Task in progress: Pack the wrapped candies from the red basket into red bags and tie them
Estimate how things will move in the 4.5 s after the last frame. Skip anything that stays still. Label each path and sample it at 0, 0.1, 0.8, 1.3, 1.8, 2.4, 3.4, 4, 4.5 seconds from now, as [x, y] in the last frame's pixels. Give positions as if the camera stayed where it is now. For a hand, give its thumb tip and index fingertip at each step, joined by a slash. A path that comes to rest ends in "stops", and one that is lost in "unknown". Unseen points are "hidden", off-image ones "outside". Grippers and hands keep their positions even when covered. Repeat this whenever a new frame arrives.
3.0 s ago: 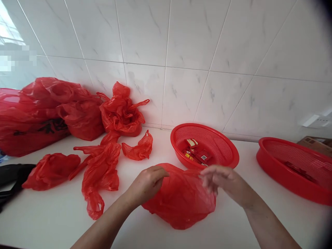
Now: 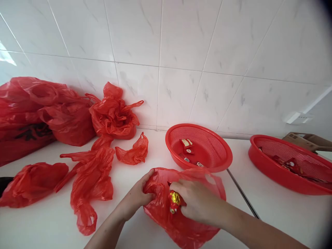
red plastic bag: [184, 211] [179, 208] [180, 193] [180, 191] [180, 196] [181, 207] [181, 203] [176, 211] [178, 208]
handful of red wrapped candies: [192, 159] [192, 159] [193, 160] [193, 160] [189, 163] [179, 162] [174, 207] stops
red and cream candy packet: [187, 142] [187, 142] [187, 142] [187, 142] [187, 142] [187, 142] [184, 144] [172, 184] [167, 193]
left hand: [154, 195]/[154, 170] [152, 195]/[157, 170] [156, 192]/[162, 170] [157, 193]/[162, 170] [157, 194]/[162, 170] [156, 196]/[161, 170] [153, 197]/[160, 171] [153, 197]/[161, 171] [142, 194]/[146, 194]
right hand: [188, 207]/[176, 202] [183, 206]/[172, 193] unknown

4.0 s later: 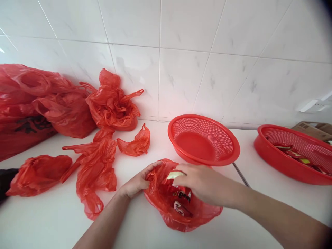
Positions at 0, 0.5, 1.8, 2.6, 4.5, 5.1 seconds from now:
red plastic bag: [179, 201] [181, 199] [184, 206] [187, 209] [181, 201] [181, 203]
red and cream candy packet: [175, 176] [170, 184] hidden hidden hidden hidden
left hand: [156, 188]/[163, 163] [145, 185]/[149, 186] [178, 150]/[182, 147] [182, 171]/[183, 173] [184, 213]/[181, 182] [163, 188]/[168, 198]
right hand: [189, 184]/[177, 192] [211, 181]/[215, 172] [205, 163]/[201, 145] [200, 172]/[186, 174] [188, 210]/[181, 183] [225, 168]/[216, 168]

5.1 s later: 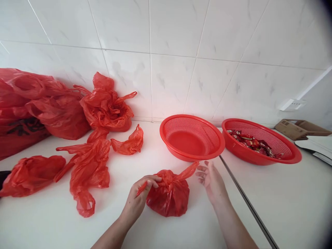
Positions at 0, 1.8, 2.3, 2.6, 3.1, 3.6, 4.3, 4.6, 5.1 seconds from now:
left hand: [152, 181]/[157, 191] [158, 186]/[158, 183] [152, 178]/[154, 185] [154, 170]/[154, 175] [166, 180]/[169, 179] [163, 176]/[167, 173] [156, 181]/[162, 184] [157, 183]/[158, 186] [159, 183]/[162, 188]
right hand: [209, 162]/[203, 163] [246, 193]/[241, 185] [187, 161]/[185, 166] [173, 173]/[163, 175] [166, 169]/[166, 177] [169, 174]/[164, 176] [167, 181]/[165, 178] [170, 180]/[166, 180] [170, 179]/[169, 180]

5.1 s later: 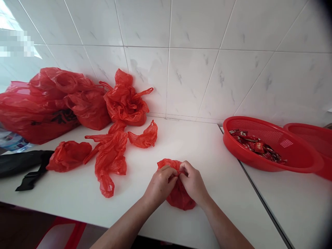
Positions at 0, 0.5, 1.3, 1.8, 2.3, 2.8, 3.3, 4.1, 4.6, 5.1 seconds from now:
red plastic bag: [179, 189] [179, 187] [178, 186] [177, 190] [43, 173] [58, 157] [49, 167] stops
red plastic bag: [144, 137] [144, 137] [144, 137] [144, 137] [144, 137] [144, 137] [148, 137] [170, 172] [182, 166] [175, 163]
left hand: [172, 177]/[174, 182] [169, 183]/[174, 183] [168, 188]/[168, 175] [170, 182]/[174, 180] [43, 183]/[43, 175] [59, 156]/[40, 157] [144, 139]/[143, 130] [160, 165]/[165, 164] [151, 163]/[161, 163] [156, 166]/[161, 174]
right hand: [183, 175]/[183, 176] [180, 172]/[179, 169] [185, 163]/[185, 163] [194, 161]/[194, 162] [191, 163]/[192, 163] [191, 162]/[191, 162] [191, 163]/[190, 165] [174, 177]/[174, 177] [185, 173]/[182, 172] [182, 164]/[176, 154]

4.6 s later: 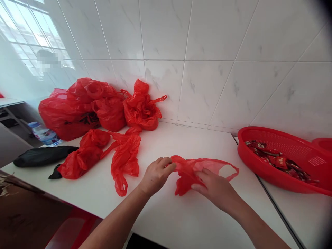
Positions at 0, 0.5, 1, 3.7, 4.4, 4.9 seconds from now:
red plastic bag: [195, 173] [187, 170] [190, 166] [187, 180] [186, 169] [196, 174]
handful of assorted wrapped candies: hidden hidden hidden [303, 170] [303, 170] [301, 184]
left hand: [164, 167]/[173, 168] [169, 171]/[174, 179] [161, 167]/[166, 174] [186, 182]/[189, 174] [189, 192]/[197, 181] [188, 187]/[197, 190]
right hand: [198, 181]/[194, 180] [194, 172]/[188, 160] [195, 166]/[189, 170] [194, 183]/[191, 170] [263, 164]/[260, 159] [277, 177]/[272, 165]

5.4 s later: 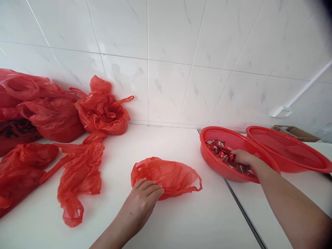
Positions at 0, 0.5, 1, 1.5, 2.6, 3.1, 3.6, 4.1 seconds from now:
handful of assorted wrapped candies: [241, 161] [243, 158] [240, 153] [213, 145] [163, 174] [160, 176] stops
left hand: [155, 195]/[165, 194] [157, 197]/[167, 195] [156, 197]/[165, 194] [144, 180]/[122, 163] [140, 179]/[139, 173] [139, 181]/[138, 170] [139, 182]/[139, 172] [142, 179]/[140, 169]

